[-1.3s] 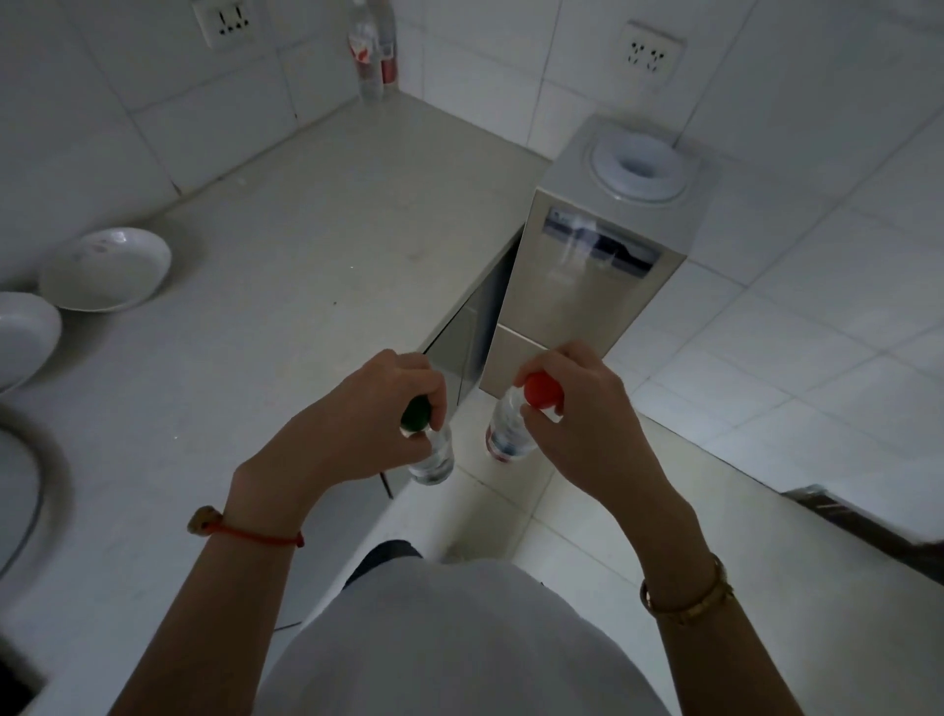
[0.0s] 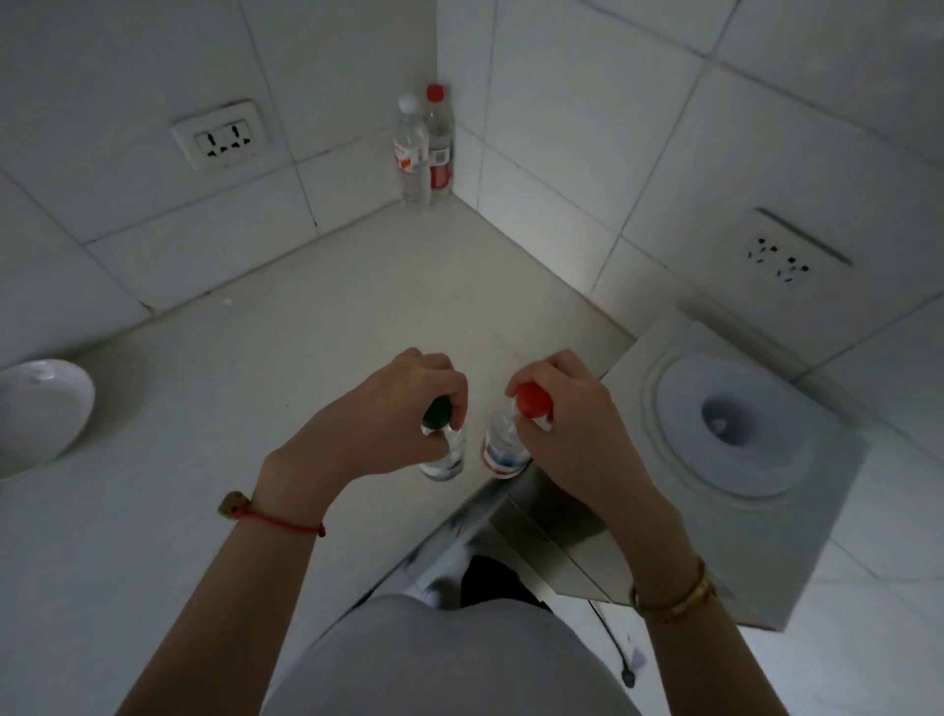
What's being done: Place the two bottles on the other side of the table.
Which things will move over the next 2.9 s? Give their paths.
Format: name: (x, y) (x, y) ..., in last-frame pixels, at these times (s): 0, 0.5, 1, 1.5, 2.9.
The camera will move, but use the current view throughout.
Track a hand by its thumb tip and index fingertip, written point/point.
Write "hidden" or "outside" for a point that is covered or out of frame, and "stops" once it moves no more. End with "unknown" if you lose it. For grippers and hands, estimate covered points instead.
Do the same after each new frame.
clear water bottle with green cap: (441, 440) (472, 323) (450, 208) (436, 149) (437, 150)
water bottle with red cap and blue label: (513, 433) (519, 307) (490, 201) (462, 141) (458, 138)
left hand: (442, 438)/(457, 422) (465, 319)/(478, 302) (443, 202)/(455, 190) (430, 136)/(438, 124) (442, 132)/(446, 101)
right hand: (518, 410)/(514, 391) (515, 292)/(508, 271) (487, 186)/(480, 165) (461, 117)/(451, 104) (462, 125)/(459, 96)

